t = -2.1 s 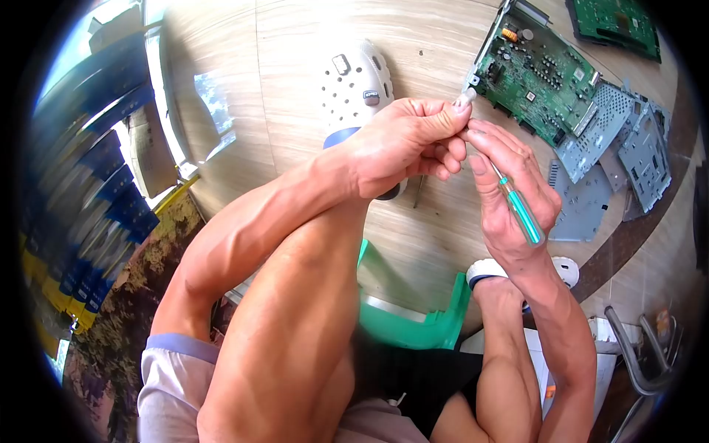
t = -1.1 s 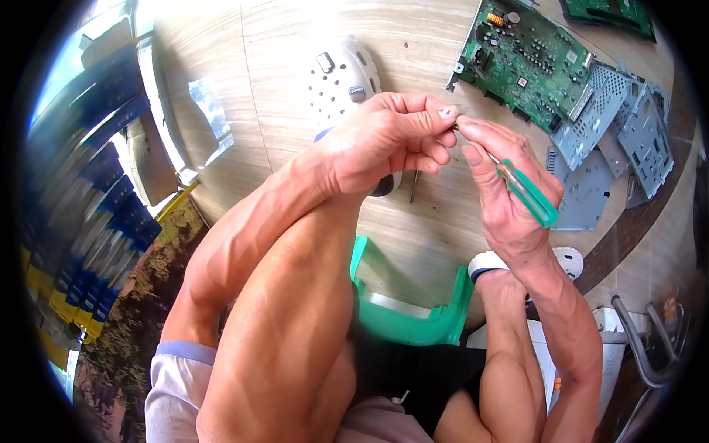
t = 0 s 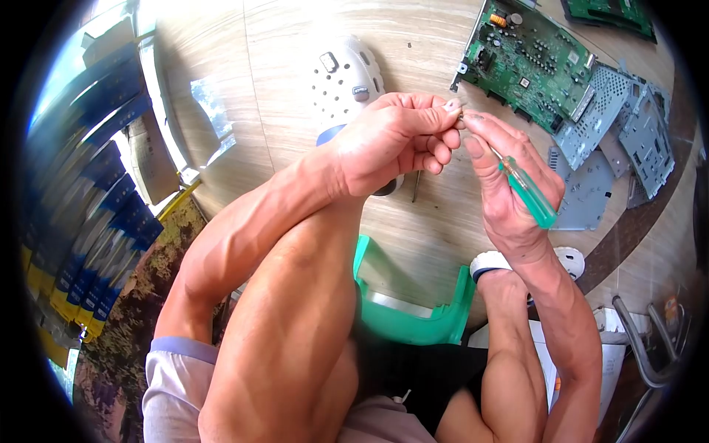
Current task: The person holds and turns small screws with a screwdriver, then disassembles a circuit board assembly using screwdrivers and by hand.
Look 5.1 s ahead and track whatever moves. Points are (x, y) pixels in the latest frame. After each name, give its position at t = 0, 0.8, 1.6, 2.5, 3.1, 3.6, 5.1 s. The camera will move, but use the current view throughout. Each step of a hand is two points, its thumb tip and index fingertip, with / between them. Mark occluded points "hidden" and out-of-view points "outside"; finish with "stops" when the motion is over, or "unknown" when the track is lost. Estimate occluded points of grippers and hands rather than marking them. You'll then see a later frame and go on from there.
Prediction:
small green-handled screwdriver: (514, 174) (510, 168) (534, 161) (553, 148) (533, 148) (538, 135) (536, 95)
small metal screw: (460, 119) (461, 120) (477, 125) (506, 134) (490, 141) (495, 132) (496, 97)
left hand: (446, 104)/(461, 121) (451, 106)/(459, 126) (459, 116)/(465, 138) (365, 120)/(359, 118) (363, 120)/(359, 114) (440, 128)/(430, 107) (476, 130)/(445, 64)
right hand: (468, 143)/(472, 117) (465, 141)/(467, 116) (489, 140)/(489, 121) (518, 137)/(515, 124) (501, 143)/(499, 132) (507, 133)/(503, 123) (506, 95)/(505, 88)

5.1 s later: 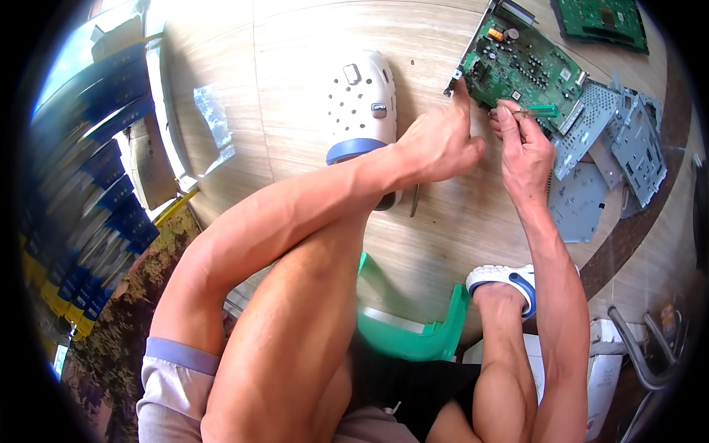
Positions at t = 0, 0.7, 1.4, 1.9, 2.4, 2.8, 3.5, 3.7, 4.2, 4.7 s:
small green-handled screwdriver: (530, 111) (529, 106) (528, 103) (528, 102) (527, 100) (531, 111) (533, 114) (529, 107) (520, 118) (525, 145)
small metal screw: (492, 113) (491, 112) (490, 112) (490, 111) (490, 110) (491, 119) (473, 109) (471, 98) (469, 101) (473, 112)
left hand: (472, 144)/(444, 81) (468, 135)/(451, 76) (460, 132)/(455, 72) (456, 130)/(457, 74) (455, 130)/(459, 75) (455, 142)/(452, 129) (454, 108)/(465, 119) (450, 101)/(464, 110) (448, 100)/(463, 107) (456, 111)/(463, 123)

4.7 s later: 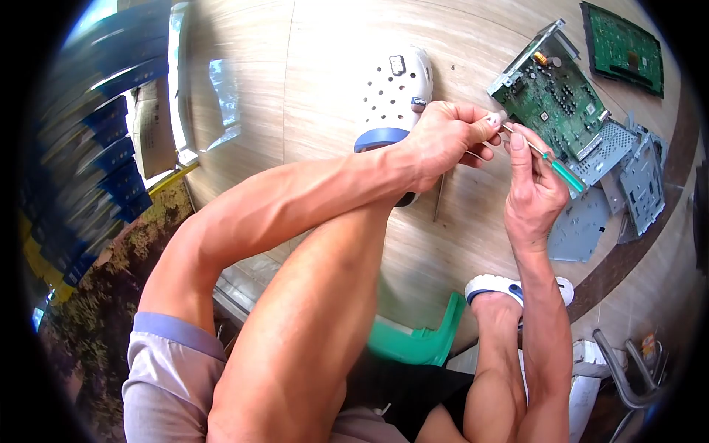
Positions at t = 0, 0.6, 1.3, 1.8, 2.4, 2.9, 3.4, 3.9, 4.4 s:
small green-handled screwdriver: (552, 162) (548, 155) (551, 125) (556, 157) (509, 196) (507, 192) (514, 183) stops
small metal screw: (503, 125) (502, 124) (505, 115) (493, 141) (478, 168) (478, 168) (478, 168) hidden hidden
left hand: (499, 121)/(501, 132) (498, 118)/(498, 134) (490, 120)/(498, 126) (484, 127)/(487, 135) (447, 72)/(453, 69) (416, 57)/(418, 49) (432, 64)/(432, 56) (439, 70)/(440, 60) (474, 109)/(475, 98)
right hand: (514, 138)/(515, 127) (512, 134)/(511, 122) (513, 118)/(508, 110) (524, 151)/(521, 145) (498, 214)/(504, 219) (497, 207)/(506, 209) (476, 175)/(484, 171) (485, 183)/(485, 177) (481, 171)/(486, 164)

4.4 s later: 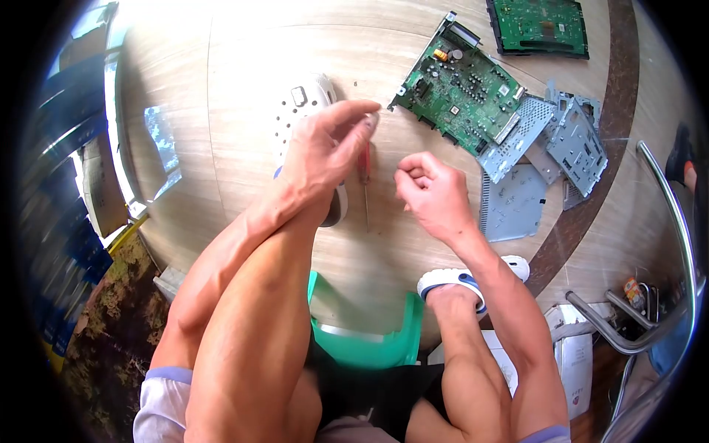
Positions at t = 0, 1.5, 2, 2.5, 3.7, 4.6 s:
long red-handled screwdriver: (364, 179) (364, 179) (423, 183) (520, 193) (515, 224) (517, 232)
small metal screw: hidden hidden hidden (409, 144) (426, 113) (442, 115)
left hand: (371, 123)/(374, 111) (401, 128)/(399, 133) (401, 118)/(400, 119) (419, 127)/(421, 146) (437, 100)/(446, 119) (441, 100)/(454, 119)
right hand: (395, 178)/(401, 169) (389, 187)/(396, 168) (361, 178)/(375, 162) (526, 200)/(526, 176) (511, 248)/(528, 220) (493, 219)/(510, 185)

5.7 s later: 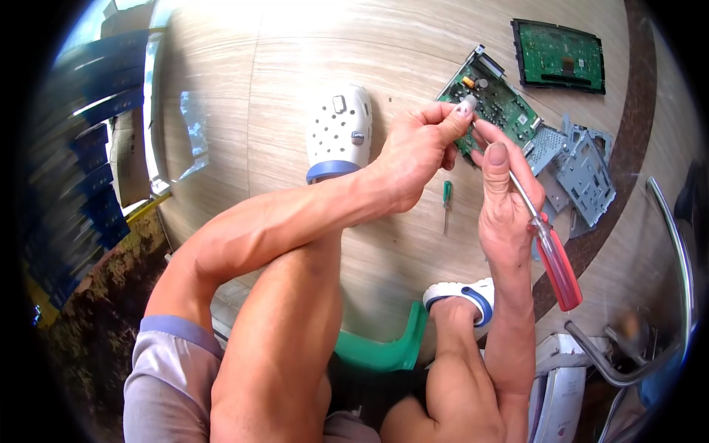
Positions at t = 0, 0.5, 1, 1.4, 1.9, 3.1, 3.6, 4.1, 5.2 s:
long red-handled screwdriver: (537, 221) (547, 221) (536, 220) (540, 215) (544, 222) (533, 253) (531, 247) stops
small metal screw: (472, 125) (479, 129) (477, 131) (477, 125) (478, 122) (493, 167) stops
left hand: (469, 111)/(475, 126) (479, 111)/(485, 129) (483, 117)/(490, 123) (477, 114)/(485, 126) (471, 110)/(481, 127) (450, 68)/(452, 65) (462, 68)/(459, 64) stops
right hand: (492, 146)/(480, 126) (521, 148)/(486, 126) (510, 145)/(477, 124) (510, 140)/(477, 121) (508, 144)/(484, 121) (503, 186)/(496, 175) stops

